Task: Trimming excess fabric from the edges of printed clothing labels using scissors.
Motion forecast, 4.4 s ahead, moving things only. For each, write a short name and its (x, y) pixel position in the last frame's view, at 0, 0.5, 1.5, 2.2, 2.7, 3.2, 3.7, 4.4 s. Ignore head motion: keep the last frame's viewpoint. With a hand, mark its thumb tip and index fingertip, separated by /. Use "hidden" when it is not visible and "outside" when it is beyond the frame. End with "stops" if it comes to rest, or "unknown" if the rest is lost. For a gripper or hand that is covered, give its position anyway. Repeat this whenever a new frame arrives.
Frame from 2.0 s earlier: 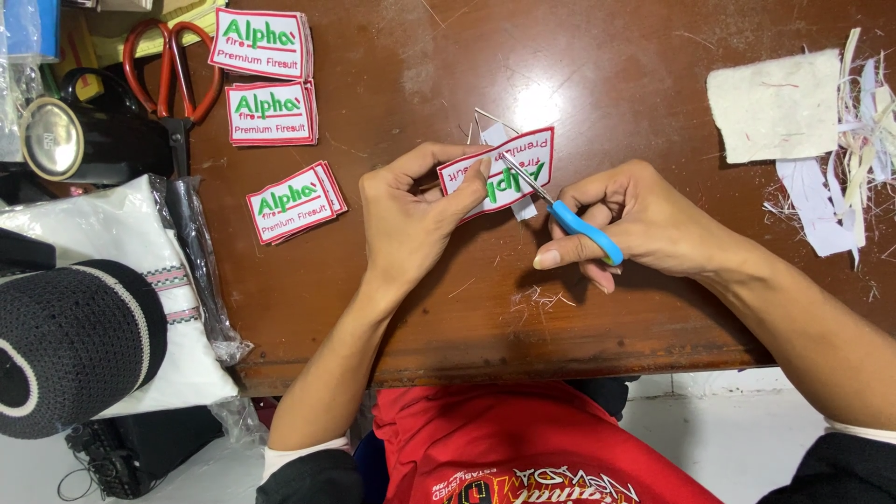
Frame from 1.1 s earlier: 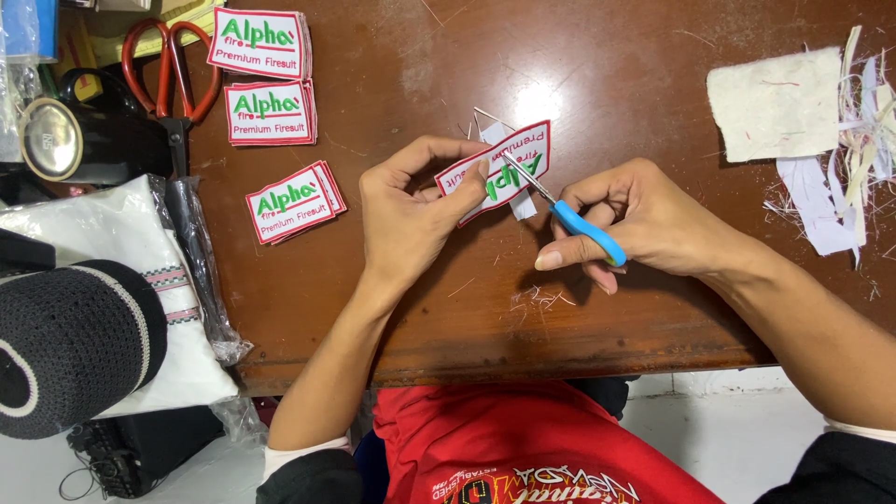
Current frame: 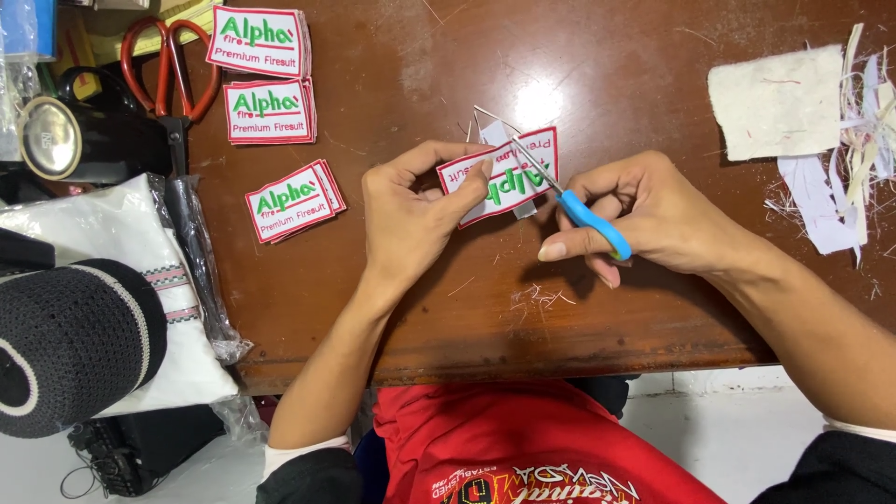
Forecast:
blue-handled scissors: (568, 200) (560, 209) (607, 143) (589, 165) (596, 162) (592, 171) (598, 160) (598, 165)
white Alpha label with red border: (498, 175) (495, 172) (529, 188) (530, 203) (534, 193) stops
left hand: (488, 163)/(490, 155) (486, 163)/(486, 152) (513, 185)/(512, 162) (516, 198)/(516, 170) (521, 187)/(514, 174) (529, 190)/(523, 184) (523, 190)/(512, 169) (527, 188)/(520, 180)
right hand: (547, 259)/(565, 253) (543, 265)/(565, 262) (558, 186)/(578, 199) (553, 203)/(565, 210) (554, 199)/(575, 209) (552, 205)/(567, 211) (555, 196)/(572, 204) (555, 197)/(572, 206)

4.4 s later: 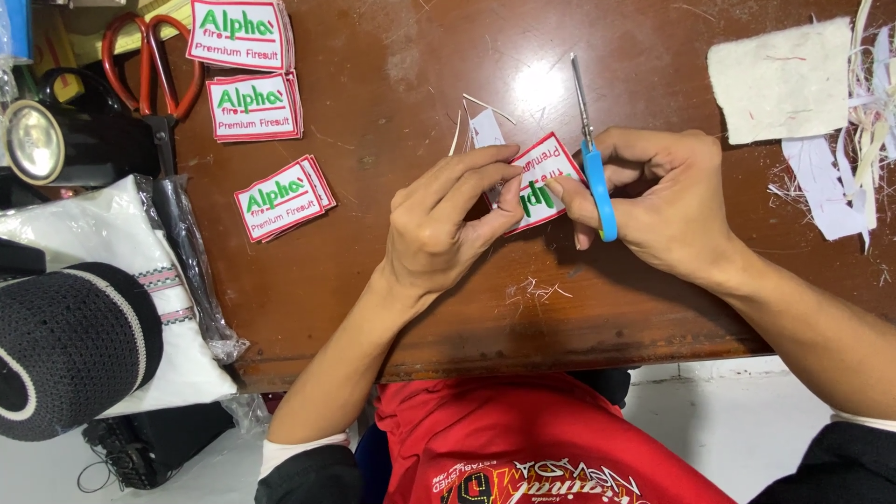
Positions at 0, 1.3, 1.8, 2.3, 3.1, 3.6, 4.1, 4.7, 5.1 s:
blue-handled scissors: (592, 154) (599, 144) (601, 143) (605, 135) (544, 207) (545, 205) (589, 127) (655, 76) (614, 109)
white Alpha label with red border: (532, 185) (536, 183) (534, 187) (520, 179) (502, 167) (501, 168) (520, 161) (574, 128) (539, 158)
left hand: (519, 180)/(511, 171) (520, 179)/(514, 169) (515, 176)/(513, 173) (492, 171)/(496, 166) (473, 158)/(470, 154) (473, 158)/(469, 153) (492, 171)/(486, 162) (499, 184)/(499, 160) (504, 169)/(502, 143)
right hand: (548, 188)/(566, 197) (550, 180)/(576, 195) (553, 179)/(581, 198) (549, 178)/(605, 199) (525, 265)/(549, 270) (526, 262)/(542, 261) (541, 171)/(550, 166) (592, 119)/(615, 137) (556, 153)/(579, 159)

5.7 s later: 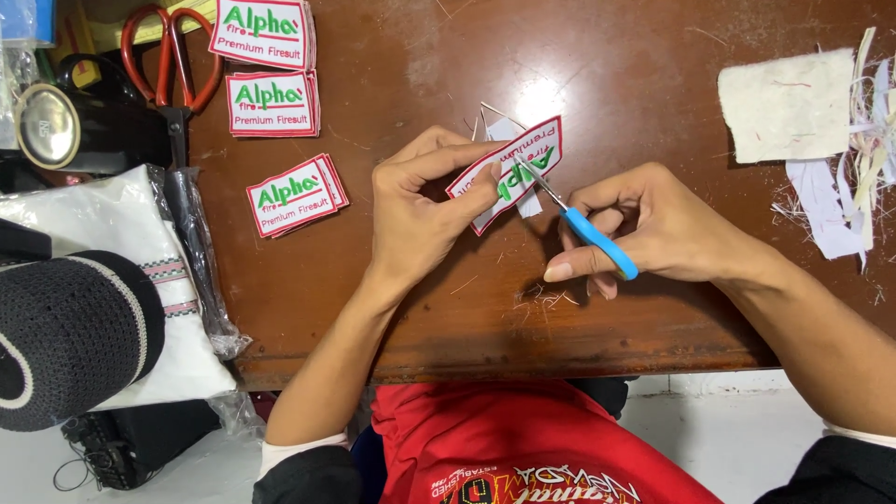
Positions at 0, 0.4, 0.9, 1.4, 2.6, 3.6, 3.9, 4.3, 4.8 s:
blue-handled scissors: (571, 216) (571, 215) (580, 194) (570, 214) (553, 215) (559, 214) (560, 213) (555, 212) (553, 210)
white Alpha label with red border: (507, 172) (509, 172) (508, 175) (508, 175) (503, 179) (501, 178) (501, 176) (503, 171) (535, 159)
left hand: (492, 171)/(503, 143) (504, 172)/(506, 145) (501, 172)/(506, 152) (499, 172)/(506, 154) (491, 167)/(499, 153) (490, 174)/(500, 147) (493, 168)/(499, 143) (497, 165)/(497, 146) (513, 162)/(514, 139)
right hand: (553, 280)/(578, 270) (552, 279)/(576, 272) (555, 257)/(569, 253) (551, 276)/(579, 273) (543, 279)/(550, 264) (545, 271)/(561, 272) (546, 269)/(562, 272) (541, 269)/(551, 266) (542, 272)/(536, 259)

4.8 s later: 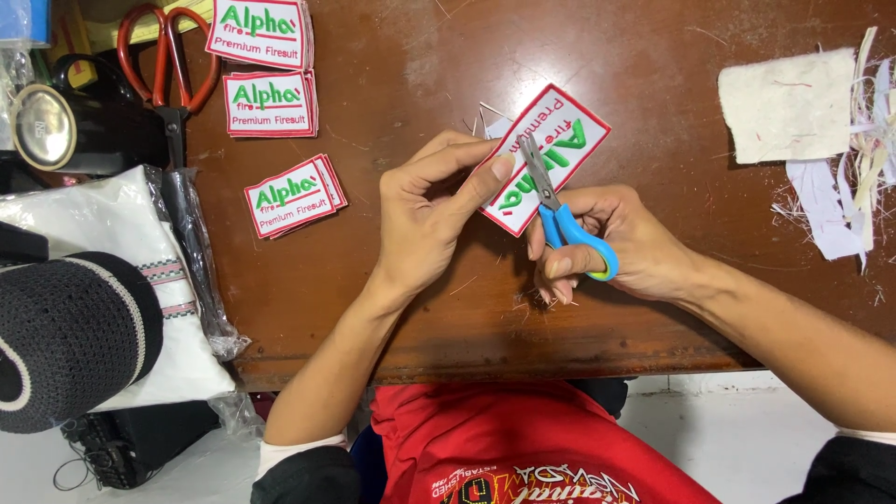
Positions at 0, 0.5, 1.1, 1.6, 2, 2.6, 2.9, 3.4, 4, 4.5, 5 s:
blue-handled scissors: (552, 210) (546, 248) (633, 142) (616, 171) (617, 169) (623, 150) (610, 172) (607, 174) (595, 214) (570, 216) (573, 215)
white Alpha label with red border: (533, 160) (530, 164) (558, 180) (566, 182) (564, 183) (565, 177) (562, 181) (557, 186) (533, 161) (540, 159) (546, 155)
left hand: (512, 163)/(513, 139) (511, 164)/(511, 140) (532, 187)/(531, 163) (535, 174)/(532, 164) (528, 177)/(525, 170) (527, 181)/(520, 174) (534, 188)/(526, 166) (526, 185)/(519, 177) (504, 169)/(495, 158) (506, 173)/(496, 160) (498, 166)/(497, 164)
right hand: (541, 273)/(535, 259) (539, 321)/(544, 292) (573, 171)/(577, 178) (564, 190)/(582, 202) (563, 191)/(578, 199) (568, 178)/(579, 185) (561, 190)/(575, 194) (560, 189)/(576, 198) (583, 296)/(594, 272) (551, 280)/(575, 273) (555, 280)/(581, 272)

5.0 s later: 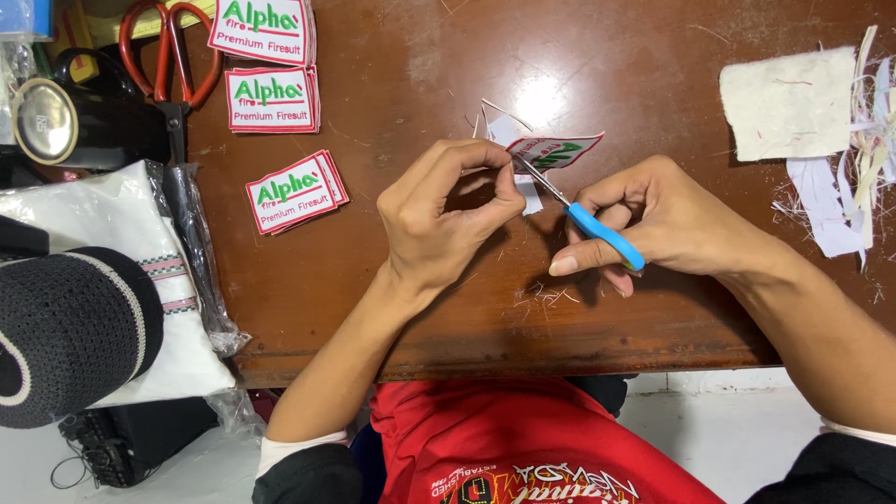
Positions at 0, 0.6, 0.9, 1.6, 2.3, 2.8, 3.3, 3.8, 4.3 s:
blue-handled scissors: (575, 211) (577, 215) (621, 159) (635, 122) (615, 142) (616, 140) (623, 135) (636, 118) (646, 111)
white Alpha label with red border: (549, 151) (541, 142) (533, 140) (569, 143) (554, 166) (553, 166) (554, 176) (546, 138) (552, 139)
left hand: (501, 161)/(500, 160) (499, 161)/(499, 154) (508, 166)/(495, 151) (502, 188)/(515, 150) (519, 175)/(525, 169) (516, 176)/(518, 164) (516, 203)/(524, 202) (476, 137)/(499, 137) (481, 152)/(503, 157)
right hand: (557, 276)/(583, 268) (556, 284)/(600, 276) (578, 227)/(594, 194) (588, 165)/(589, 153) (574, 185)/(594, 189) (574, 184)/(594, 188) (577, 176)/(592, 183) (584, 164)/(589, 146) (595, 157)/(598, 149)

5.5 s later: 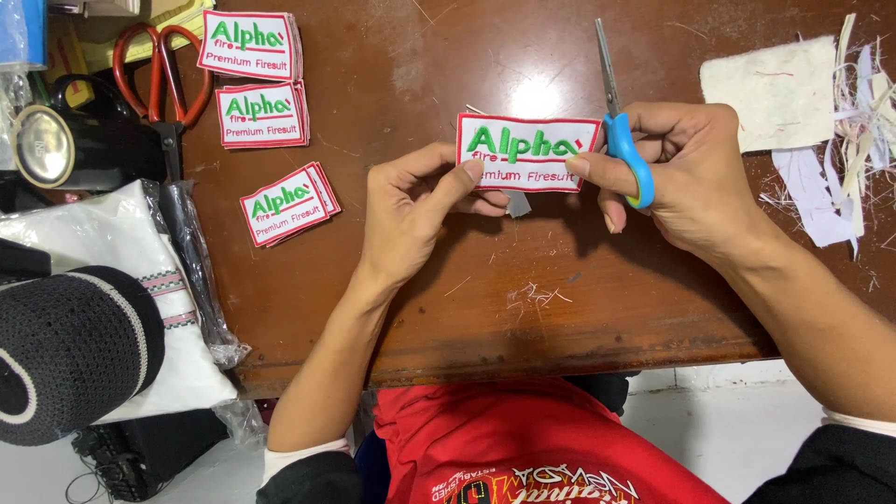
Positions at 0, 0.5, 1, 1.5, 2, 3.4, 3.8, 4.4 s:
blue-handled scissors: (616, 120) (623, 114) (611, 124) (626, 106) (634, 106) (554, 211) (585, 155) (582, 168)
white Alpha label with red border: (526, 154) (508, 133) (506, 129) (526, 142) (533, 139) (473, 141) (492, 168) (520, 187)
left hand: (479, 167)/(495, 162) (460, 151)/(480, 150) (460, 150)/(480, 149) (436, 170)/(483, 147) (395, 479)/(547, 417) (462, 148)/(461, 133) (498, 185)/(457, 122) (516, 185)/(510, 174)
right hand: (569, 166)/(583, 166) (574, 159)/(577, 148) (569, 169)/(567, 143) (580, 150)/(588, 150) (584, 147)/(610, 167) (537, 273)/(545, 264) (542, 207)/(550, 183) (547, 198)/(554, 193)

